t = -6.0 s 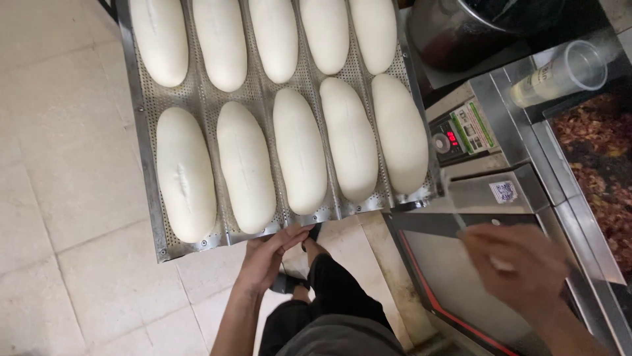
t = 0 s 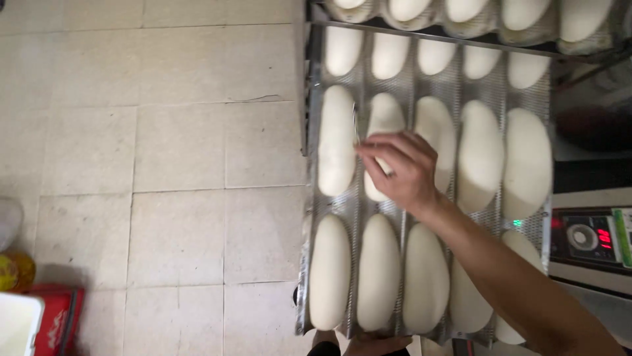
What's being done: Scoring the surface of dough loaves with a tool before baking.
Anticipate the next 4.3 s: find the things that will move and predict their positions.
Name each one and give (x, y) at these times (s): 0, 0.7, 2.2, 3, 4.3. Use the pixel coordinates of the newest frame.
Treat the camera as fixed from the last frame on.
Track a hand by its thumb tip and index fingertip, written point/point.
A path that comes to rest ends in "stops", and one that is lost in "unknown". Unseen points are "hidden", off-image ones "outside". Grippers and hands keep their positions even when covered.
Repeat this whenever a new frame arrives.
thin curved dough scoring blade: (357, 131) (378, 156) (491, 146) (532, 160) (330, 163)
perforated metal tray of dough loaves: (430, 163) (423, 162) (410, 169) (393, 172) (422, 102)
left hand: outside/(401, 329) (394, 341)/(387, 300) (371, 337)/(360, 310) (356, 336)/(354, 326) (400, 254)/(397, 232)
right hand: (358, 151)/(362, 149) (379, 179)/(384, 179) (488, 166)/(493, 167) (533, 181)/(538, 180) (336, 180)/(339, 180)

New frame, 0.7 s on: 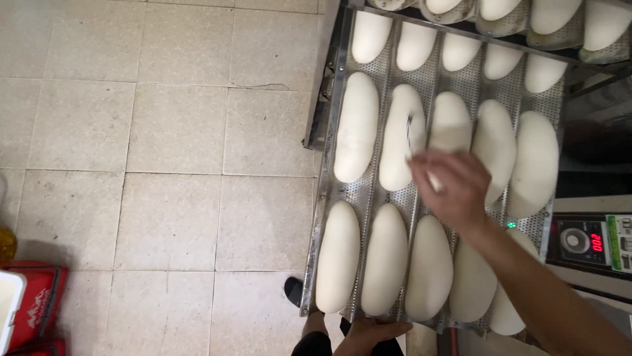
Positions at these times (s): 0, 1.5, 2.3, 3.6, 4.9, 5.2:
thin curved dough scoring blade: (410, 140) (526, 139) (561, 158) (362, 144) (462, 170) (452, 199)
perforated metal tray of dough loaves: (446, 153) (426, 161) (406, 164) (456, 90) (450, 85) (452, 88)
left hand: (406, 327)/(399, 287) (380, 322)/(368, 297) (361, 321)/(358, 313) (418, 242)/(414, 221) (414, 250)/(407, 235) (411, 250)/(405, 234)
right hand: (409, 164)/(414, 164) (520, 159)/(526, 160) (560, 178)/(566, 178) (366, 161)/(371, 161) (461, 198)/(466, 197) (455, 236)/(452, 233)

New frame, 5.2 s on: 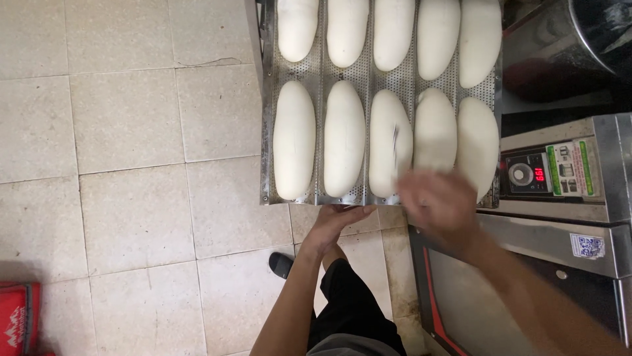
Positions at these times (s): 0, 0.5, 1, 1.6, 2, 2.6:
thin curved dough scoring blade: (395, 155) (447, 114) (481, 175) (486, 236) (503, 174) (439, 106)
perforated metal tray of dough loaves: (390, 40) (386, 36) (386, 37) (382, 35) (377, 35) (375, 0)
left hand: (368, 211)/(363, 197) (364, 205)/(359, 195) (361, 200)/(361, 200) (356, 202)/(357, 196) (362, 110)/(360, 111) (337, 28)/(337, 34)
right hand: (401, 191)/(399, 189) (453, 131)/(456, 133) (489, 202)/(495, 198) (497, 268)/(501, 264) (514, 200)/(523, 197) (453, 123)/(457, 114)

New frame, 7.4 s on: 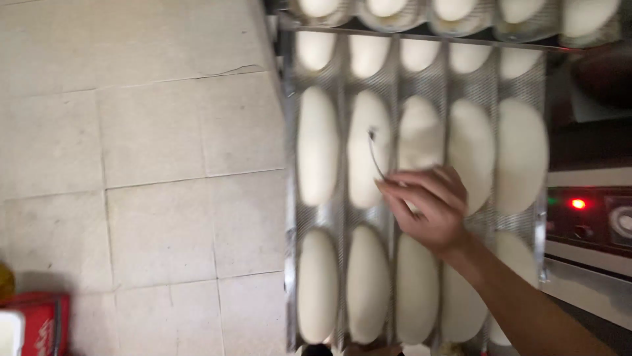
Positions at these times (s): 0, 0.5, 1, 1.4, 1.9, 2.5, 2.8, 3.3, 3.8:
thin curved dough scoring blade: (375, 161) (308, 167) (344, 138) (392, 192) (399, 260) (443, 192) (495, 165) (480, 263) (364, 188)
perforated metal tray of dough loaves: hidden (414, 162) (399, 174) (399, 169) (394, 162) (386, 155) (371, 150) (370, 152) (413, 118)
right hand: (387, 184)/(390, 186) (317, 205)/(314, 201) (350, 162)/(353, 160) (403, 226)/(406, 233) (412, 293)/(406, 286) (450, 239)/(457, 244) (499, 201)/(501, 197) (488, 289)/(484, 283) (371, 221)/(378, 222)

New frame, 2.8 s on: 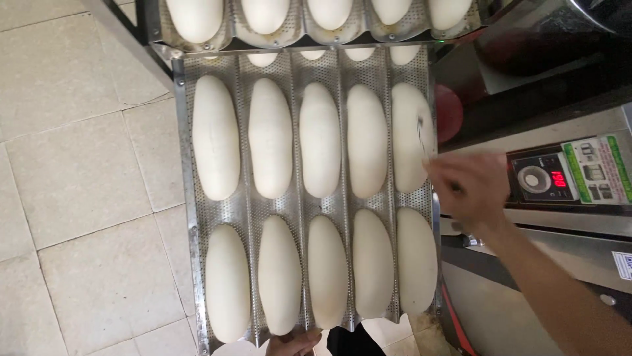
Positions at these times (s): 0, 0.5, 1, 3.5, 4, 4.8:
thin curved dough scoring blade: (422, 143) (425, 238) (295, 185) (371, 129) (400, 235) (446, 236)
perforated metal tray of dough loaves: (318, 148) (317, 150) (342, 111) (309, 118) stops
left hand: (314, 335)/(312, 312) (316, 333)/(305, 309) (335, 220)/(333, 205) unknown
right hand: (431, 176)/(431, 172) (435, 261)/(430, 256) (308, 217)/(312, 216) (380, 156)/(380, 157) (417, 259)/(414, 259) (460, 226)/(458, 218)

